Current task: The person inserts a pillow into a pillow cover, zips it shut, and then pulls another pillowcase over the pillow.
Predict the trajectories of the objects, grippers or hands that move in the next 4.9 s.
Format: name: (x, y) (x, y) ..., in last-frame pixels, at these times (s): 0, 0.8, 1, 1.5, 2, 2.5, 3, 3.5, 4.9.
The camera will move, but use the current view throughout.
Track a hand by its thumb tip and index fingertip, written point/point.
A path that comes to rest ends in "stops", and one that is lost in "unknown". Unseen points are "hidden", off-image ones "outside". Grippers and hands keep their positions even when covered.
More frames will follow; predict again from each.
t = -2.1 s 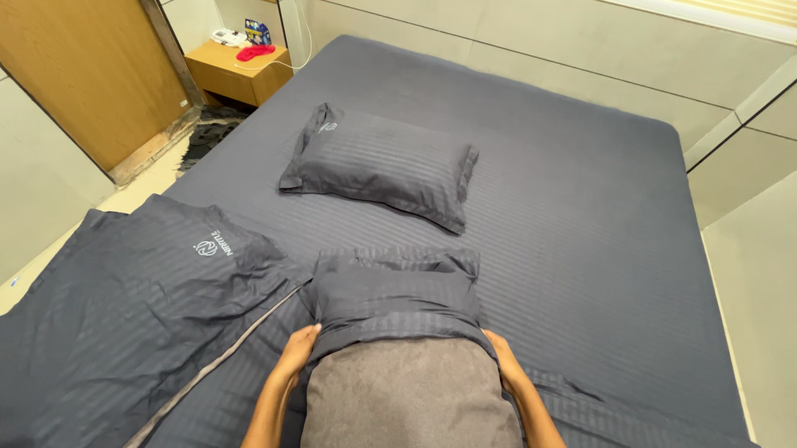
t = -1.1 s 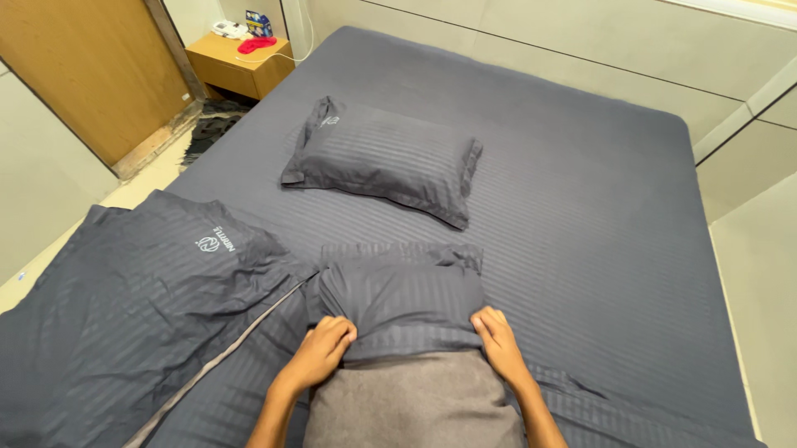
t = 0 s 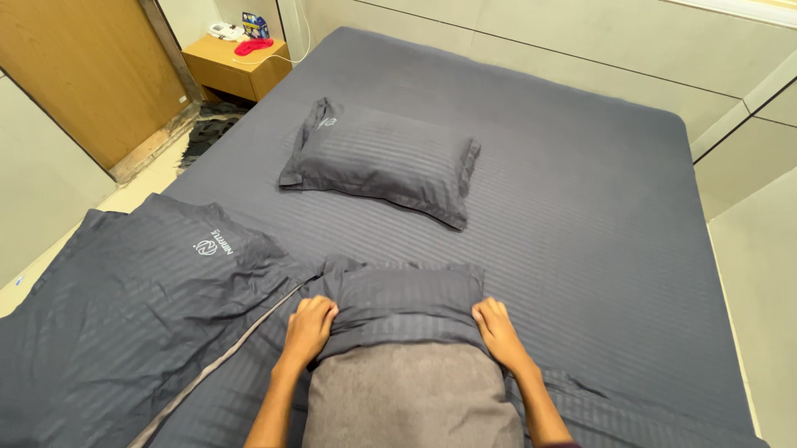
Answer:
dark gray striped pillowcase: (401, 306) (400, 304) (405, 309) (402, 298) (408, 323) (399, 302) (404, 313) (397, 299) (399, 314)
gray-brown pillow: (411, 391) (411, 388) (415, 391) (413, 379) (413, 409) (412, 381) (413, 395) (412, 380) (409, 405)
left hand: (337, 311)/(333, 311) (323, 328)/(318, 344) (312, 352)/(304, 369) (356, 310)/(352, 300) (349, 363)/(344, 365) (329, 311)/(328, 329) (320, 350)/(309, 363) (367, 311)/(363, 311) (359, 346)/(358, 347)
right hand: (474, 313)/(474, 314) (489, 330)/(477, 333) (502, 358)/(488, 356) (472, 308)/(471, 296) (490, 352)/(487, 354) (477, 310)/(479, 323) (497, 347)/(489, 354) (453, 307)/(453, 304) (460, 336)/(461, 339)

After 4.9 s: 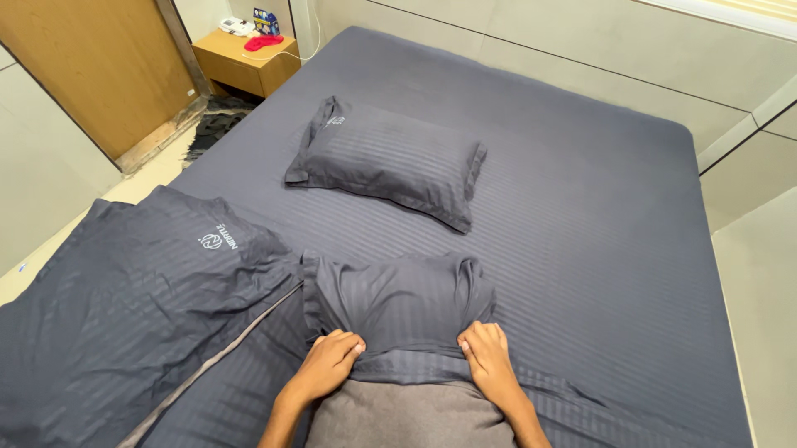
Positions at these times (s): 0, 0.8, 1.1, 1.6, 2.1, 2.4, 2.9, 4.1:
dark gray striped pillowcase: (401, 317) (399, 311) (395, 303) (399, 308) (393, 306) (395, 304) (391, 303) (403, 302)
gray-brown pillow: (408, 409) (407, 401) (410, 388) (410, 394) (409, 383) (409, 386) (403, 381) (412, 385)
left hand: (360, 348)/(360, 350) (353, 336)/(352, 338) (342, 316)/(339, 303) (344, 328)/(343, 324) (333, 314)/(330, 298) (322, 322)/(323, 318) (322, 309)/(328, 317) (368, 313)/(365, 312)
right hand: (462, 342)/(463, 345) (464, 327)/(463, 331) (464, 314)/(467, 293) (468, 319)/(469, 318) (454, 312)/(456, 293) (468, 309)/(469, 308) (472, 306)/(469, 318) (477, 309)/(476, 313)

